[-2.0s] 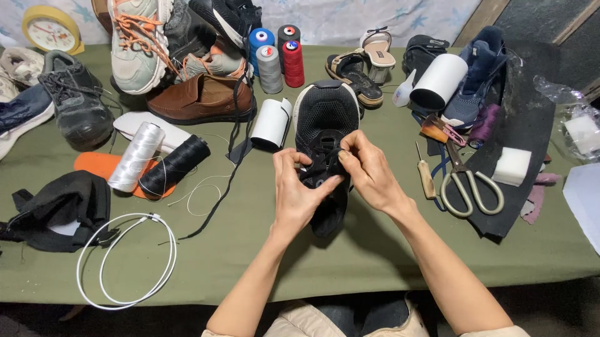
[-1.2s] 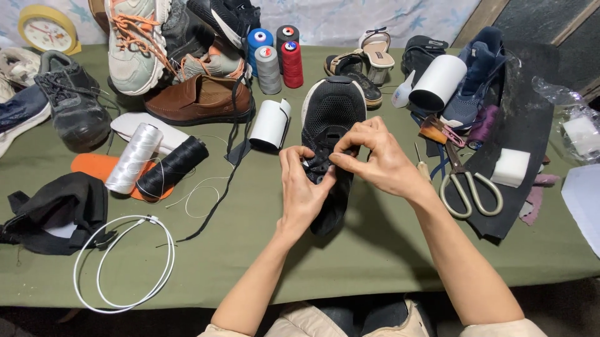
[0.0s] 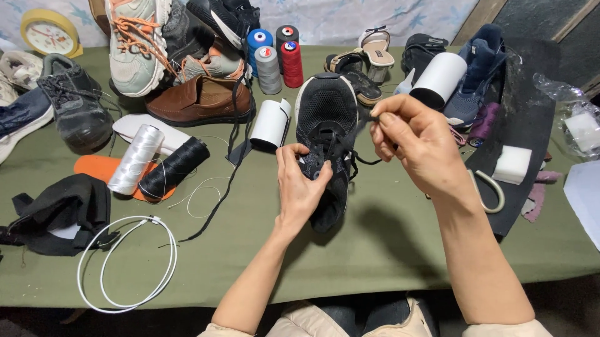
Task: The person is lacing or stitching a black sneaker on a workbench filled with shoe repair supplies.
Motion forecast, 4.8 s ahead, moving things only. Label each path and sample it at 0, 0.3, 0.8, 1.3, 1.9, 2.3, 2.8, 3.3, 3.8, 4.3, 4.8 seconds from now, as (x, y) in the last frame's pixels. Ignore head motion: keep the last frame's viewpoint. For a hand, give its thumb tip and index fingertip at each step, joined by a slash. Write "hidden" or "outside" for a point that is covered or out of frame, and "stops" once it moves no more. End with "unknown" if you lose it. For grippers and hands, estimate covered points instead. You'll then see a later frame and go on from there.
black sneaker with white sole: (326, 148) (327, 146) (326, 143) (331, 142) (333, 143) (338, 183) stops
black shoelace: (358, 133) (342, 146) (327, 153) (326, 151) (330, 150) (344, 155) (337, 164) (337, 164) (336, 163) (341, 162) (336, 166)
left hand: (326, 166)/(304, 154) (325, 164)/(305, 153) (327, 164)/(312, 147) (325, 161)/(319, 148) (322, 161)/(310, 152) (326, 166)/(312, 161) (339, 186)/(322, 169) (340, 188)/(323, 170) (339, 187)/(321, 170) (342, 188)/(321, 169) (340, 198)/(320, 174)
right hand: (382, 116)/(371, 111) (346, 145)/(344, 146) (336, 156)/(331, 149) (332, 156)/(332, 150) (334, 154)/(332, 153) (354, 152)/(348, 147) (342, 183)/(339, 174) (341, 180)/(337, 175) (340, 176)/(336, 169) (349, 177)/(348, 161) (342, 179)/(343, 168)

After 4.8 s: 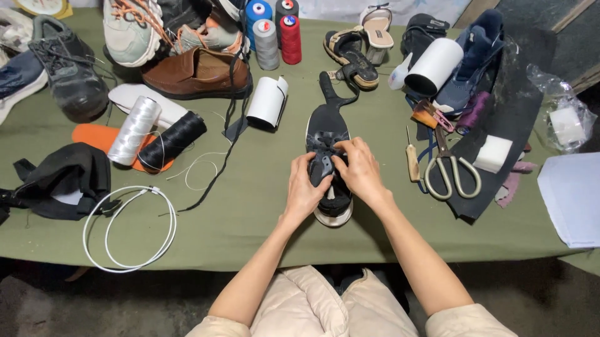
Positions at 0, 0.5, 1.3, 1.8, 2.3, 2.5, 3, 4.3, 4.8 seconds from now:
black shoelace: (329, 146) (332, 141) (324, 142) (318, 145) (318, 143) (320, 143) (317, 143) (321, 141) (326, 142)
left hand: (331, 177)/(313, 153) (322, 168)/(316, 147) (316, 149)/(316, 148) (304, 147)/(310, 144) (305, 148)/(311, 144) (306, 149)/(313, 143) (306, 150)/(312, 143) (310, 147)/(320, 141) (323, 144)/(322, 149)
right hand: (334, 159)/(336, 148) (336, 147)/(337, 144) (332, 145)/(328, 141) (326, 154)/(325, 149) (324, 150)/(324, 150) (331, 151)/(328, 144) (323, 148)/(322, 145) (327, 142)/(325, 148) (333, 140)/(329, 151)

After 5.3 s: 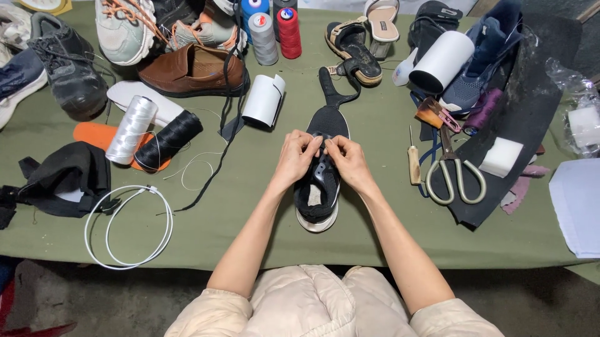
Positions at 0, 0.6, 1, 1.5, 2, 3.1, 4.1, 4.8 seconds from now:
black shoelace: (323, 142) (322, 141) (322, 141) (320, 143) (313, 143) stops
left hand: (320, 139)/(316, 156) (320, 142)/(314, 147) (319, 136)/(314, 155) (310, 154)/(308, 147) (298, 149)/(306, 142) stops
right hand: (328, 142)/(325, 153) (327, 148)/(324, 147) (324, 146)/(326, 142) (327, 149)/(327, 145) (316, 149)/(318, 149) (313, 146)/(314, 146) (314, 144)/(315, 147) (321, 146)/(312, 140)

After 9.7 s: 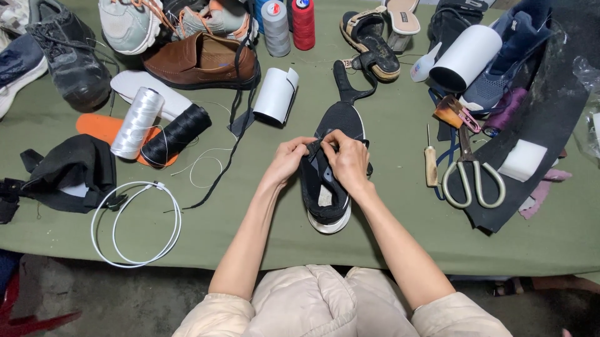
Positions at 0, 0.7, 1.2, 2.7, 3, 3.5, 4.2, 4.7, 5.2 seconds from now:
black sneaker with white sole: (332, 168) (337, 167) (337, 161) (328, 146) (319, 149) stops
black shoelace: (320, 141) (368, 154) (365, 149) (362, 145) (364, 147) (362, 153) (358, 146) stops
left hand: (308, 150)/(318, 140) (334, 158)/(317, 146) (332, 161)/(317, 140) (324, 154)/(301, 125) (314, 147)/(295, 137) (363, 173)/(360, 162) (341, 159)/(345, 173) (341, 156)/(330, 184) (342, 166)/(343, 161)
right hand: (325, 144)/(325, 144) (399, 129)/(386, 137) (353, 155)/(367, 137) (369, 148)/(362, 147) (378, 158)/(371, 138) (371, 150)/(365, 132) (374, 150)/(382, 125) (345, 167)/(343, 171) (351, 159)/(345, 164)

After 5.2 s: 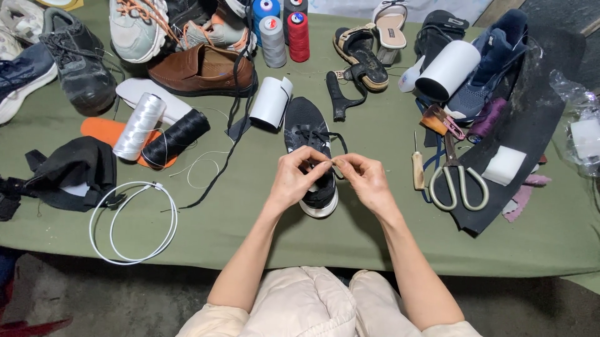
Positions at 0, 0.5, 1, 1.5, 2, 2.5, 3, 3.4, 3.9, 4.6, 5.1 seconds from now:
left hand: (330, 165)/(330, 160) (323, 155)/(321, 167) (325, 153)/(319, 176) (320, 151)/(316, 175) (323, 155)/(318, 173) (321, 161)/(316, 133) (323, 162)/(327, 168) (318, 151)/(311, 176) (325, 159)/(327, 153) (322, 165)/(324, 165) (315, 160)/(307, 182)
right hand: (338, 159)/(333, 164) (332, 167)/(332, 163) (334, 169)/(329, 167) (322, 162)/(323, 174) (322, 167)/(321, 167) (338, 158)/(338, 156) (330, 165)/(328, 163) (324, 162)/(323, 155) (330, 159)/(331, 155) (331, 165)/(329, 164) (324, 167)/(322, 165)

